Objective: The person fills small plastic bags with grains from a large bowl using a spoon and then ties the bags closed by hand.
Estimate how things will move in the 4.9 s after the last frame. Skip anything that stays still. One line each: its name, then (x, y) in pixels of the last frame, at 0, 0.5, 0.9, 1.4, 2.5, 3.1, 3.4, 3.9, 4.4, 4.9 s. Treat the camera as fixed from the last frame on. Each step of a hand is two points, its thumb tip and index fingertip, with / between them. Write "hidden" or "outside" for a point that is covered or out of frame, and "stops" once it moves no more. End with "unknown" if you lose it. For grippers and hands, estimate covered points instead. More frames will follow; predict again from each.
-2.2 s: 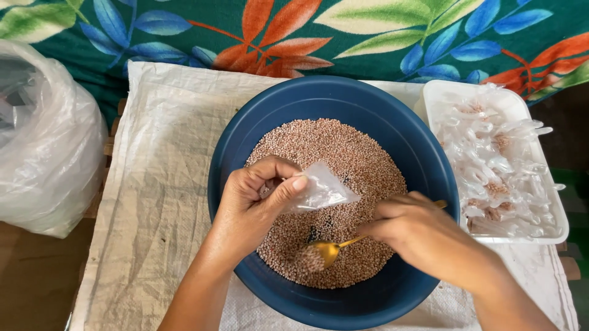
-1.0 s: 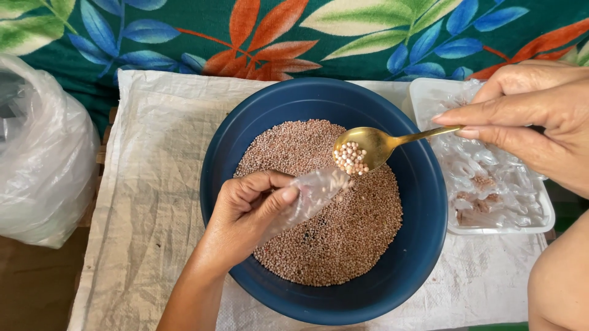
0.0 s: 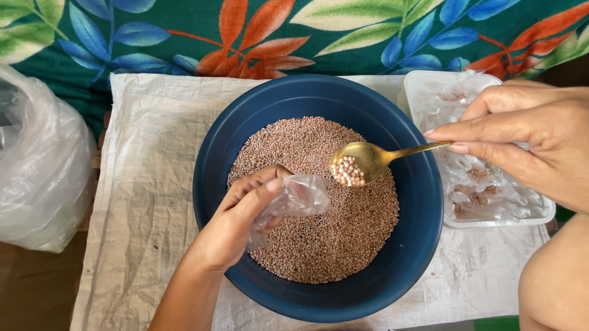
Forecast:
gold spoon: (401, 154) (398, 152) (386, 146) (383, 164) (360, 143) (319, 229) stops
small clear plastic bag: (290, 200) (289, 191) (298, 186) (285, 186) (290, 188) (317, 159) (316, 148) (343, 159) (374, 125) (409, 150)
left hand: (281, 181)/(293, 199) (289, 182)/(285, 204) (294, 181)/(287, 199) (296, 191)/(295, 186) (294, 193)/(297, 174) (327, 163)/(316, 139) (329, 154)/(313, 123) (341, 182)/(356, 143) (348, 167)/(360, 184) (343, 219)/(338, 251)
right hand: (455, 144)/(426, 130) (454, 139)/(425, 126) (444, 130)/(413, 116) (452, 165)/(423, 153) (419, 126)/(404, 120) (360, 193)/(356, 150) (347, 121)/(353, 121) (363, 138)/(361, 134) (357, 152)/(358, 183) (471, 65)/(459, 119)

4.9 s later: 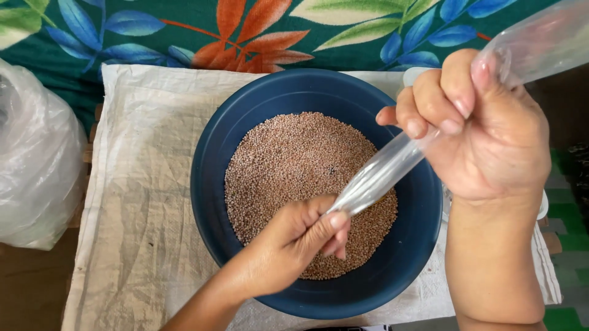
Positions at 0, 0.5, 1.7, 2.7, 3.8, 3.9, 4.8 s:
small clear plastic bag: (414, 145) (361, 123) (371, 196) (324, 184) (316, 169) (321, 168) (321, 166)
left hand: (345, 215)/(339, 246) (298, 211)/(307, 241) (318, 242)/(303, 244) (334, 183)/(329, 181) (317, 174)/(311, 172) (316, 178)/(313, 175) (321, 171)/(320, 171)
right hand: (482, 58)/(466, 113) (410, 107)/(325, 87) (465, 103)/(445, 105) (385, 132)/(363, 161) (323, 177)/(326, 177) (332, 176)/(332, 173) (327, 170)/(328, 164)

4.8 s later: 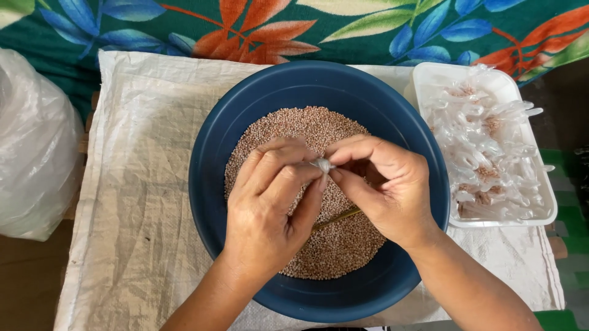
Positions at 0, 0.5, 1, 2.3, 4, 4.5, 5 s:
gold spoon: (324, 223) (324, 223) (324, 223) (324, 223) (317, 225) (314, 225) (323, 240)
small clear plastic bag: (323, 166) (329, 187) (317, 166) (320, 181) hidden hidden hidden
left hand: (323, 172)/(322, 172) (320, 176)/(317, 175) (321, 179)/(296, 159) (311, 177)/(310, 190) unknown
right hand: (329, 170)/(331, 164) (341, 188)/(334, 168) (334, 164)/(331, 165) (332, 177)/(332, 181) (353, 230)/(337, 208) (341, 230)/(325, 214) (350, 235)/(350, 233)

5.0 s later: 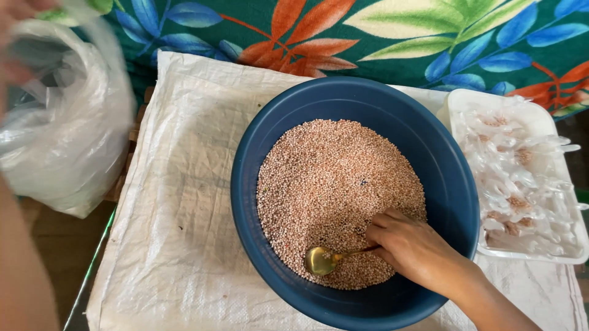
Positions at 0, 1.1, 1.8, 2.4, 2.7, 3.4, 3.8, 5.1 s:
gold spoon: (348, 254) (347, 250) (360, 247) (432, 184) (419, 177) (382, 238) (422, 215) (354, 229)
small clear plastic bag: (97, 41) (335, 185) (320, 196) (326, 203) (325, 202) (340, 196) (338, 194) (372, 179)
left hand: (63, 2)/(66, 16) (344, 180)/(341, 176) (327, 202)/(318, 196) (328, 211)/(329, 191) (329, 209)/(331, 189) (345, 205)/(345, 176) (337, 205)/(338, 176) (358, 197)/(358, 172)
right hand: (375, 252)/(375, 250) (371, 245)/(366, 233) (395, 242)/(386, 242) (500, 193)/(476, 172) (492, 183)/(471, 160) (421, 241)/(432, 248) (470, 223)/(451, 208) (415, 131)/(426, 133)

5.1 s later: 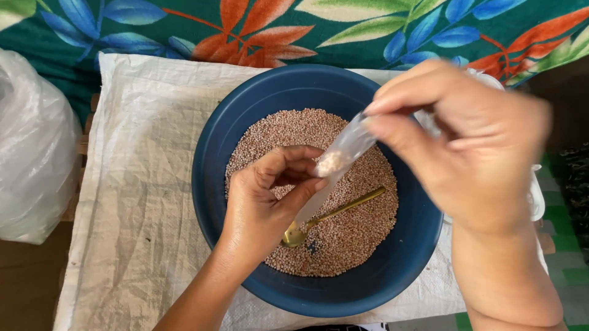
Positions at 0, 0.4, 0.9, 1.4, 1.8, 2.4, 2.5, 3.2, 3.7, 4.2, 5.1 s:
small clear plastic bag: (333, 163) (340, 151) (352, 120) (424, 109) (333, 126) (425, 135) (420, 138) (400, 166) (377, 174) (329, 183) (324, 157)
left hand: (325, 183)/(322, 158) (336, 163)/(334, 155) (356, 160)/(361, 161) (348, 189)/(349, 178) (349, 141)/(346, 149) (351, 213)/(351, 246) (346, 223)/(346, 254) (313, 219)/(308, 258) (332, 202)/(307, 198) (351, 180)/(341, 158) (329, 159)/(317, 161)
right hand: (365, 109)/(377, 110) (364, 117)/(373, 119) (408, 89)/(413, 87) (582, 51)/(560, 32) (352, 96)/(345, 100) (552, 17)/(555, 44) (517, 25)/(530, 42) (460, 100)/(452, 149) (480, 117)/(453, 181) (365, 153)/(367, 178) (320, 189)/(335, 177)

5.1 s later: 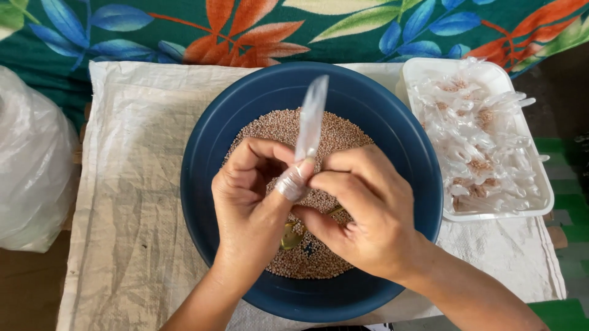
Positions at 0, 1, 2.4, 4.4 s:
small clear plastic bag: (302, 161) (310, 162) (327, 193) hidden
left hand: (307, 163)/(295, 165) (314, 177)/(303, 143) (296, 201)/(298, 195) (34, 86)/(4, 88)
right hand: (299, 194)/(314, 182) (323, 172)/(324, 172) (337, 169)/(369, 194) (332, 224)/(319, 188)

